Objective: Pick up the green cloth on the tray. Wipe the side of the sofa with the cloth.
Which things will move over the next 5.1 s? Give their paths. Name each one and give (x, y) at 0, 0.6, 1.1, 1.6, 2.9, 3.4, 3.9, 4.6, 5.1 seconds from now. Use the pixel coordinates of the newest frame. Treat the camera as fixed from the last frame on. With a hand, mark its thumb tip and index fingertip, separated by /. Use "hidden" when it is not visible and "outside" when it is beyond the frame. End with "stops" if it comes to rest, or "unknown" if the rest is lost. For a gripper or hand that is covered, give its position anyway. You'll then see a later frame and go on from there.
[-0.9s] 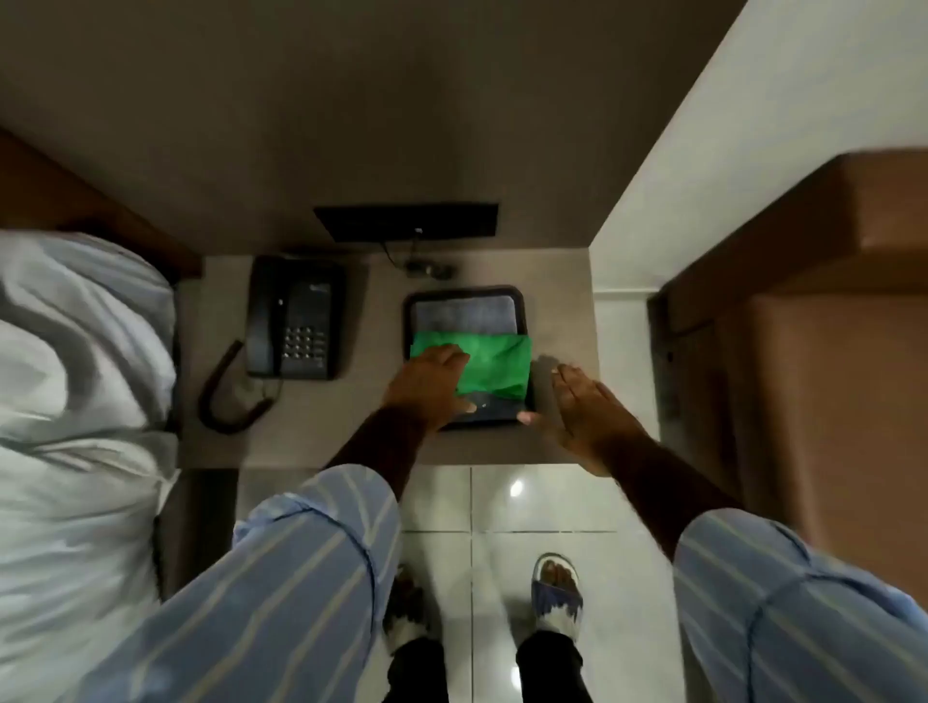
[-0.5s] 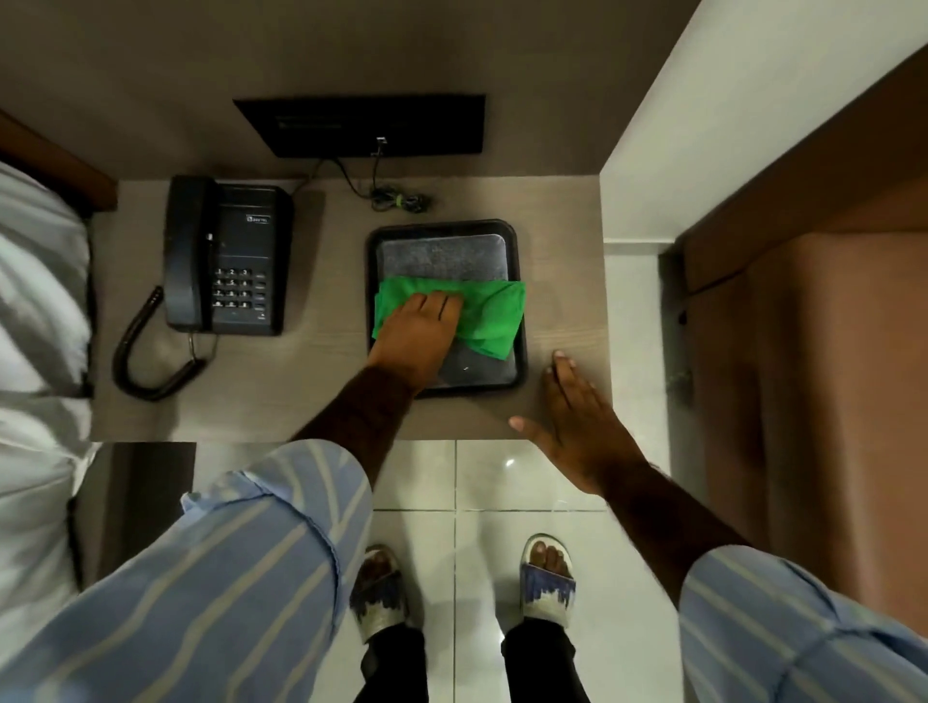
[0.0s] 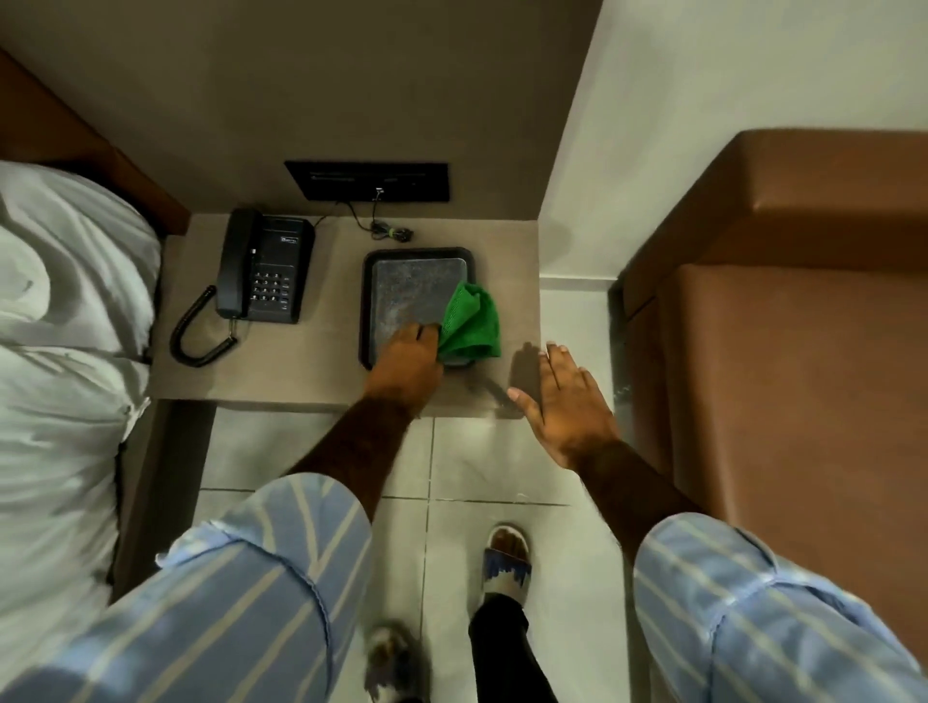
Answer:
green cloth: (467, 325) (571, 580) (624, 640) (659, 625) outside outside outside (666, 595) (650, 551)
left hand: (437, 359)/(432, 332) (558, 611)/(546, 600) (627, 657)/(621, 650) (674, 658)/(671, 647) outside outside outside (675, 632)/(674, 622) (655, 583)/(651, 573)
right hand: (514, 386)/(543, 350) (670, 689)/(700, 612) (722, 679)/(743, 636) (721, 674)/(745, 637) (727, 688)/(745, 643) stops

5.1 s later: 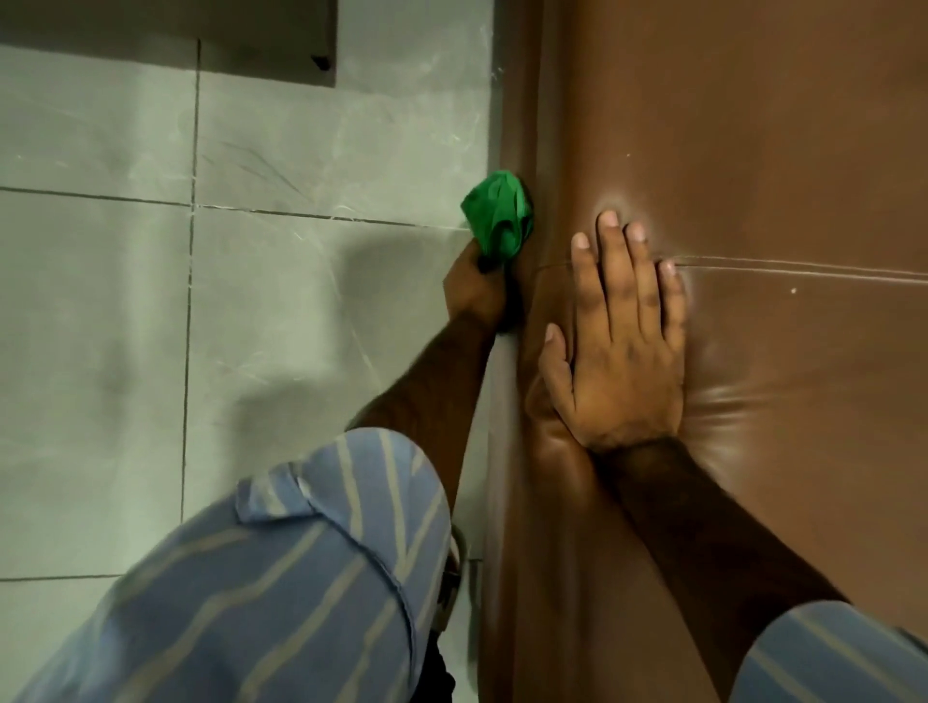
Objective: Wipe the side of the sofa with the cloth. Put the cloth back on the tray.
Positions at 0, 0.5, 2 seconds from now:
green cloth: (497, 219) (440, 401) outside
left hand: (499, 260)/(498, 259) (424, 437)/(426, 437) outside
right hand: (560, 319)/(601, 229) (559, 323)/(603, 225) outside

